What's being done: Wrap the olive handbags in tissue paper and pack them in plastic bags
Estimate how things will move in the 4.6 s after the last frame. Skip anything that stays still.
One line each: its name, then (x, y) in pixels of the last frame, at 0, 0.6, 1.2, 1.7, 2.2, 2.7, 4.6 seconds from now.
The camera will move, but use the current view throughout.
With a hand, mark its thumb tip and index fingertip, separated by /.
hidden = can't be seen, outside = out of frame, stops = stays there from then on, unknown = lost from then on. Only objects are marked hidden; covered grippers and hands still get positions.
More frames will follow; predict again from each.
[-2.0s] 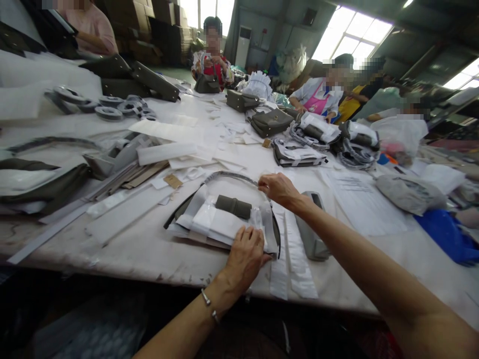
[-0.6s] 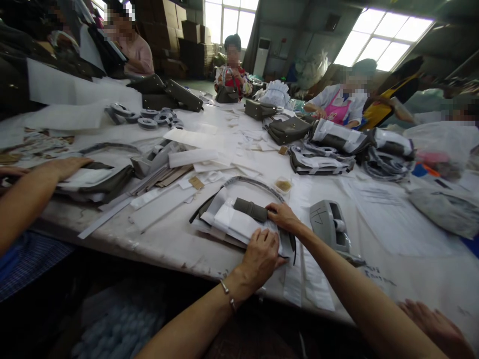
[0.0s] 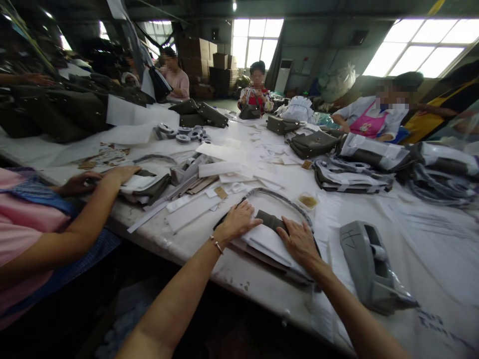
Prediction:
olive handbag wrapped in tissue: (267, 233) (270, 242) (275, 250) (274, 252) (274, 252) (274, 252) (247, 231)
brown hang tag: (221, 192) (221, 192) (221, 192) (227, 201) (236, 214) (245, 234) hidden
left hand: (260, 219)/(254, 210) (260, 224)/(251, 223) (221, 203)/(221, 203) unknown
right hand: (279, 225)/(281, 215) (283, 237)/(281, 226) (234, 259)/(233, 238) (241, 251)/(238, 235) (236, 216)/(235, 215) (258, 214)/(255, 218) (244, 214)/(242, 215)

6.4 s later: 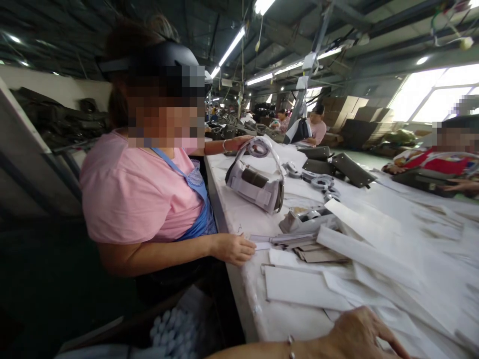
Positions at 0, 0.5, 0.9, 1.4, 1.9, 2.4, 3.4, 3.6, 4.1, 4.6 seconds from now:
brown hang tag: hidden hidden (389, 355) (369, 332) (364, 344) (353, 348) stops
coiled wrapped shoulder strap: hidden hidden hidden hidden hidden hidden (348, 198) (348, 198) (348, 192) (356, 192)
left hand: outside outside (395, 336)/(390, 334) (395, 319)/(374, 316) (362, 317)/(368, 319) (365, 281)/(360, 264) (359, 221)/(348, 213) (385, 245)/(373, 236) (356, 209)/(350, 201) (377, 203)/(366, 198)

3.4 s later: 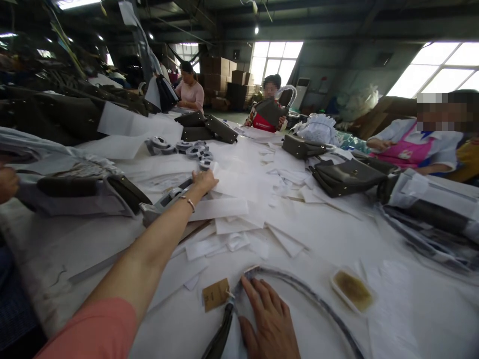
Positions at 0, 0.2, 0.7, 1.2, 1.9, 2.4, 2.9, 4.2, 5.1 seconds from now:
olive handbag wrapped in tissue: (303, 344) (303, 344) (303, 344) (303, 344) (303, 344) outside outside outside outside
coiled wrapped shoulder strap: (206, 164) (206, 164) (206, 157) (208, 156) (284, 261) (275, 269) (277, 340) hidden hidden
left hand: (218, 180)/(211, 177) (236, 191)/(230, 187) (218, 169)/(214, 164) (225, 159)/(220, 157) (263, 257)/(264, 247) (247, 283)/(255, 273) (249, 302)/(255, 288) unknown

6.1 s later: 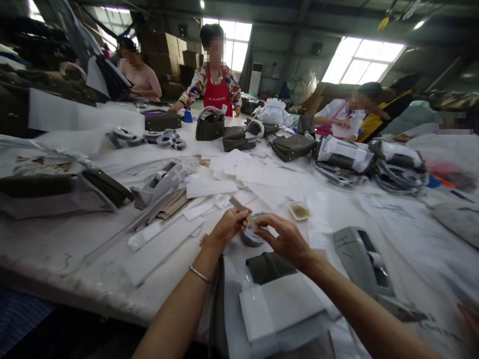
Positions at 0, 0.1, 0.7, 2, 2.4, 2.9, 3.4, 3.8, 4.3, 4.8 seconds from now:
coiled wrapped shoulder strap: (252, 234) (253, 235) (255, 233) (255, 237) (256, 239) (259, 237) (259, 237) (253, 236) (260, 240) (262, 248)
narrow taupe paper strip: (242, 208) (247, 214) (267, 221) (249, 221) (254, 224) (257, 226) (253, 215) (247, 212) (259, 219) (265, 228)
left hand: (250, 212)/(251, 213) (254, 214)/(252, 216) (249, 227)/(249, 217) (248, 225)/(251, 224) (254, 230)/(251, 223) (254, 229)/(257, 221) (256, 220)/(250, 228) (246, 214)/(246, 217) (256, 221)/(254, 224) (266, 239)/(261, 234)
right hand: (257, 230)/(253, 228) (255, 227)/(249, 223) (265, 230)/(266, 228) (260, 230)/(255, 230) (259, 229)/(258, 230) (260, 225)/(255, 219) (265, 228)/(257, 224) (266, 228)/(250, 222) (262, 225)/(262, 230) (267, 238)/(267, 234)

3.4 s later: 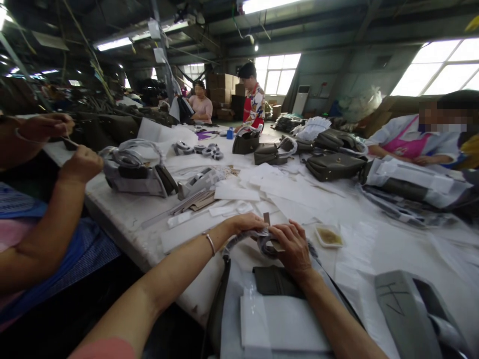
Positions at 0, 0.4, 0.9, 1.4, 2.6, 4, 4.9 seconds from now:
coiled wrapped shoulder strap: (269, 244) (264, 243) (270, 248) (270, 255) (268, 255) (261, 240) hidden
narrow taupe paper strip: (266, 221) (261, 219) (272, 227) (276, 237) (270, 246) (260, 231) hidden
left hand: (270, 228)/(262, 234) (261, 221)/(261, 224) (269, 229)/(267, 232) (275, 247)/(271, 242) (271, 254)/(267, 247) (261, 232)/(259, 230) unknown
right hand: (276, 237)/(268, 230) (278, 238)/(262, 227) (274, 233)/(274, 239) (275, 245)/(278, 244) (272, 244)/(271, 247) (451, 333)/(442, 316) outside

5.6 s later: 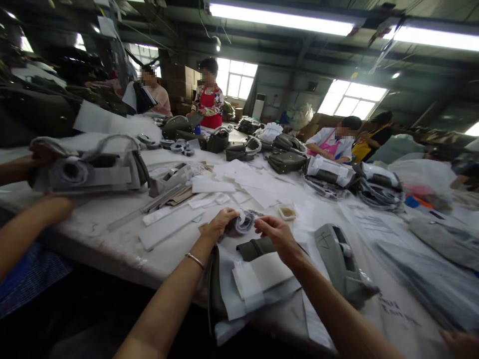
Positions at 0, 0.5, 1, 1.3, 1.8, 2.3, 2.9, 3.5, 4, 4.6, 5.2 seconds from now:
olive handbag wrapped in tissue: (258, 266) (255, 266) (255, 266) (255, 266) (255, 266) (261, 263) (262, 260) (264, 260) (268, 260) (263, 259) (258, 250)
left hand: (242, 214)/(238, 216) (240, 214)/(236, 214) (239, 212)/(236, 214) (237, 210)/(236, 214) (237, 208)/(239, 215) (226, 205)/(230, 205) (228, 219)/(234, 210) (257, 217)/(255, 203) (239, 209)/(238, 201) (234, 273)/(240, 251) (231, 239)/(233, 236)
right hand: (258, 220)/(256, 225) (240, 215)/(243, 223) (240, 221)/(242, 222) (242, 220)/(248, 217) (245, 215)/(245, 203) (249, 212)/(243, 208) (285, 238)/(282, 236) (339, 297)/(331, 286) (287, 336)/(273, 328) (289, 285)/(280, 286) (279, 258)/(273, 270)

